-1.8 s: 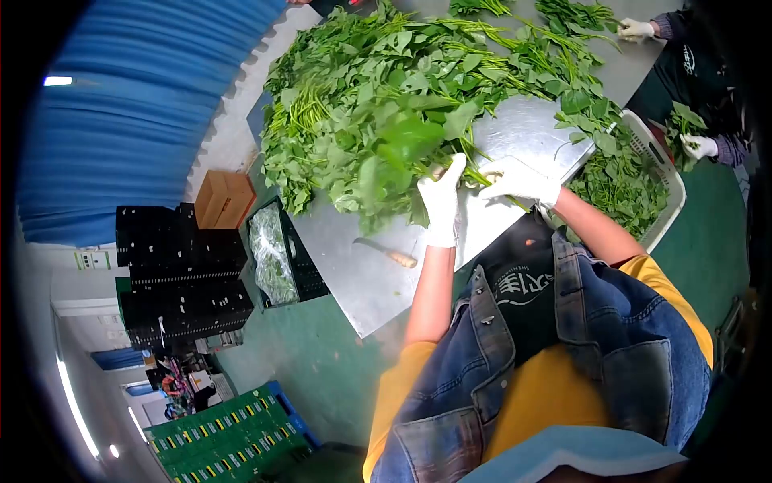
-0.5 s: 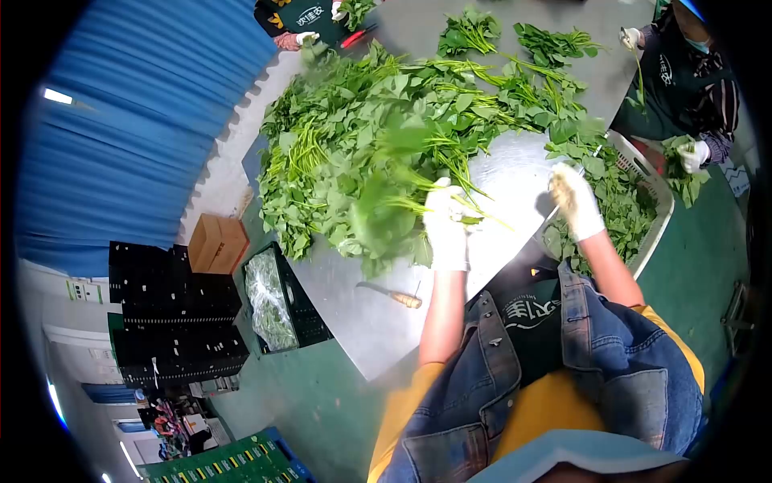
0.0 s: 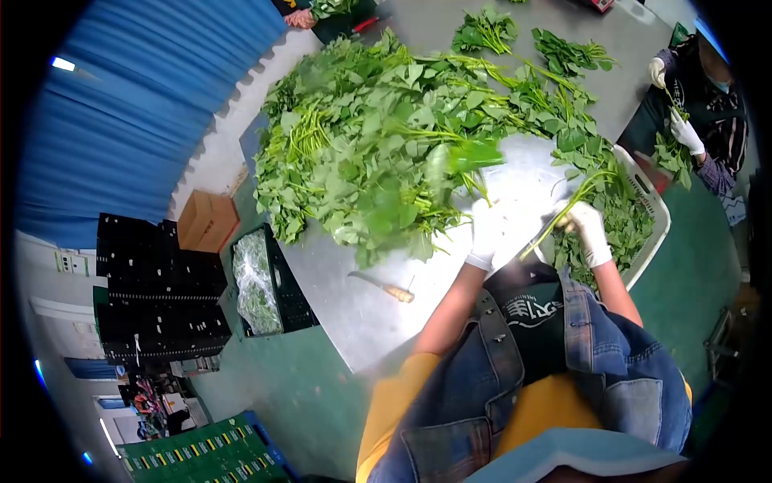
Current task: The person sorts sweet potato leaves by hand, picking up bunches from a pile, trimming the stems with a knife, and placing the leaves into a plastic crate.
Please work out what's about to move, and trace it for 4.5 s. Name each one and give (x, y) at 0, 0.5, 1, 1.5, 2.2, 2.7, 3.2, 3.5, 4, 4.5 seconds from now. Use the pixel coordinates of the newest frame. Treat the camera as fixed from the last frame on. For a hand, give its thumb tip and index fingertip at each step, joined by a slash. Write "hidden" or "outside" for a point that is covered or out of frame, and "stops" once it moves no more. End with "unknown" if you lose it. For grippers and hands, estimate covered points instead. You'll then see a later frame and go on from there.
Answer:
bunch of sweet potato leaves: (416, 205) (392, 224) (377, 225) (387, 220) (385, 221) (390, 226) (378, 230) (378, 223) (393, 228) (401, 224)
leafy sweet potato sprig: hidden (455, 135) (563, 105) hidden hidden hidden hidden hidden hidden hidden
leafy sweet potato sprig: hidden hidden hidden (466, 161) (631, 171) hidden hidden hidden hidden hidden
leafy sweet potato sprig: hidden hidden hidden hidden hidden (456, 163) (503, 152) (591, 211) hidden hidden
leafy sweet potato stem: hidden hidden hidden hidden hidden hidden hidden (490, 163) (486, 145) (512, 145)
left hand: (511, 198)/(517, 198) (449, 234)/(458, 234) (428, 234)/(438, 231) (440, 232)/(441, 223) (423, 229)/(439, 222) (419, 242)/(430, 234) (398, 243)/(415, 235) (405, 233)/(418, 226) (430, 235)/(436, 225) (431, 226)/(441, 217)
right hand: (571, 207)/(563, 207) (484, 153)/(481, 139) (576, 151)/(573, 145) (500, 174)/(495, 173) (611, 185)/(604, 183) (476, 179)/(471, 176) (501, 160)/(503, 160) (594, 203)/(599, 195) (501, 177)/(501, 177) (520, 186)/(507, 179)

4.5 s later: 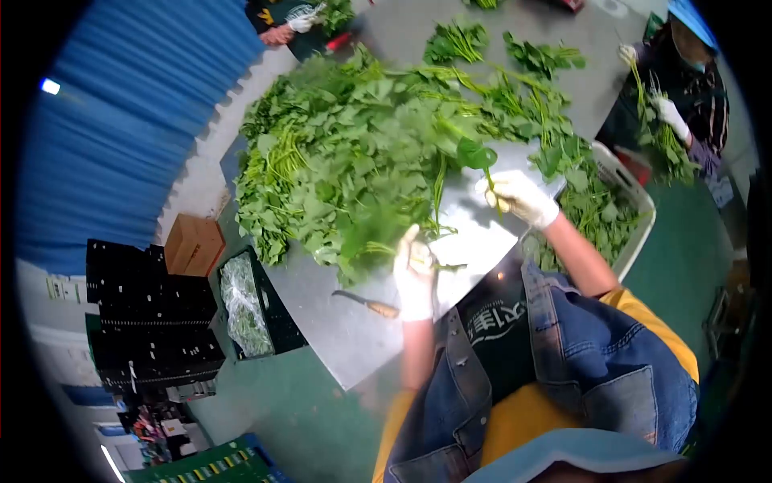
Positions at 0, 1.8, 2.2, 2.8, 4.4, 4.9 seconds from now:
bunch of sweet potato leaves: (376, 242) (391, 227) (342, 239) (361, 259) (394, 226) (412, 214)
leafy sweet potato stem: (478, 157) (458, 196) hidden hidden hidden hidden
broad-leaved sweet potato stem: hidden hidden hidden (433, 177) (533, 176) (495, 165)
left hand: (405, 242)/(416, 232) (461, 215)/(460, 210) (363, 239)/(368, 240) (389, 262)/(391, 255) (438, 218)/(448, 215) (471, 210)/(476, 202)
right hand: (491, 195)/(478, 190) (484, 201)/(471, 199) (542, 223)/(541, 217) (434, 201)/(437, 204) (546, 220)/(536, 223) (519, 230)/(515, 228)

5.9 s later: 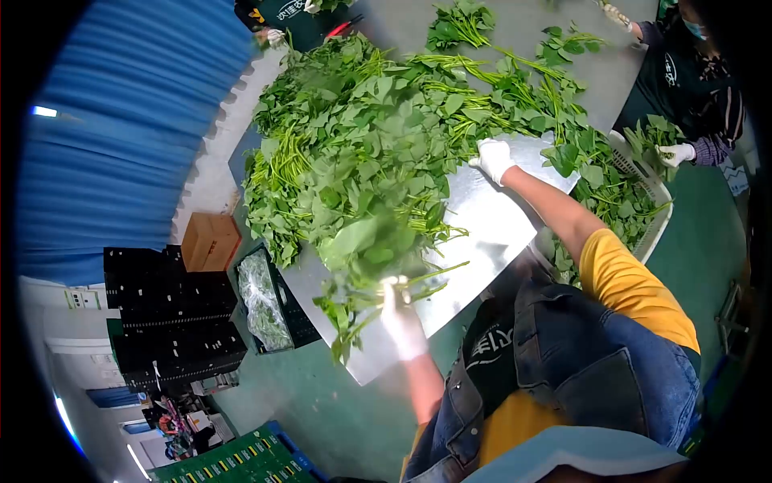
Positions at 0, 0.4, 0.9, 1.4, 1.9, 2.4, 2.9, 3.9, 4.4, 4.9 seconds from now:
bunch of sweet potato leaves: (362, 280) (357, 271) (349, 275) (342, 348) (348, 312) (360, 272) (342, 310) (369, 250) (364, 243) (383, 231)
leafy sweet potato sprig: (456, 147) (495, 151) (590, 218) hidden hidden hidden hidden hidden hidden hidden
leafy sweet potato sprig: hidden hidden hidden (406, 182) (428, 147) (453, 107) hidden hidden hidden hidden
leafy sweet potato stem: hidden hidden hidden hidden hidden hidden (394, 212) (408, 180) (380, 217) hidden
left hand: (386, 285)/(394, 280) (370, 279)/(380, 269) (362, 271)/(370, 258) (351, 334)/(350, 319) (364, 300)/(368, 287) (388, 260)/(390, 249) (362, 292)/(365, 280) (436, 229)/(424, 213) (408, 230)/(411, 220) (442, 235)/(437, 220)
right hand: (475, 158)/(483, 151) (548, 179)/(549, 181) (597, 208)/(598, 194) (427, 203)/(424, 195) (455, 183)/(450, 192) (504, 185)/(493, 190) (434, 216)/(435, 212) (464, 230)/(456, 225) (544, 176)/(530, 168) (454, 251)/(456, 254)

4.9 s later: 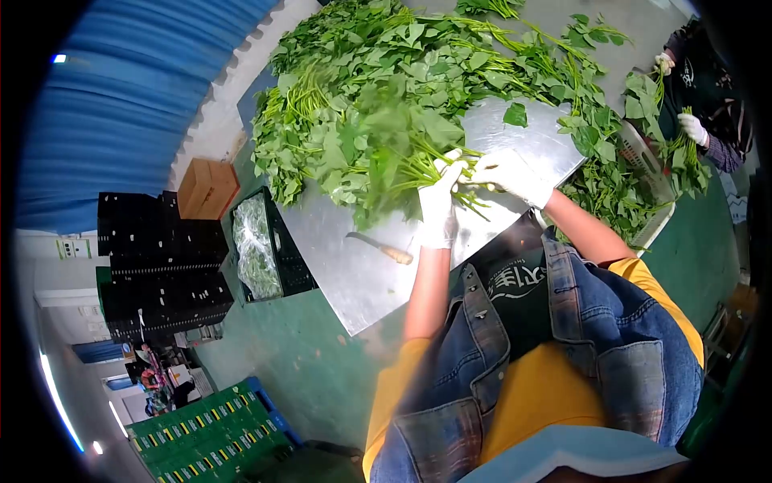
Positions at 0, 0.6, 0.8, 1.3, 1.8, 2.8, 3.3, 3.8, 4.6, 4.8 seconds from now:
bunch of sweet potato leaves: (404, 159) (338, 226) (337, 225) (387, 168) (399, 156) (367, 179) (328, 238) (377, 169) (379, 160) (384, 152)
leafy sweet potato stem: hidden (426, 126) (421, 101) (426, 120) (428, 131) hidden hidden hidden hidden hidden
leafy sweet potato stem: hidden hidden hidden hidden hidden (436, 154) (410, 121) (451, 118) (397, 133) (396, 130)
thin small-leaved sprig: hidden hidden hidden hidden hidden hidden (463, 91) (513, 96) (504, 135) (504, 135)
left hand: (464, 171)/(460, 155) (368, 211)/(372, 201) (364, 213)/(367, 202) (452, 160)/(440, 144) (465, 158)/(455, 153) (418, 178)/(410, 165) (360, 219)/(357, 203) (433, 168)/(425, 159) (432, 166)/(423, 161) (437, 162)/(428, 158)
right hand: (479, 181)/(480, 186) (480, 152)/(484, 146) (478, 132)/(476, 136) (481, 170)/(474, 167) (486, 170)/(480, 165) (482, 149)/(476, 142) (485, 110)/(480, 109) (491, 146)/(485, 141) (479, 158)/(477, 144) (457, 158)/(457, 170)

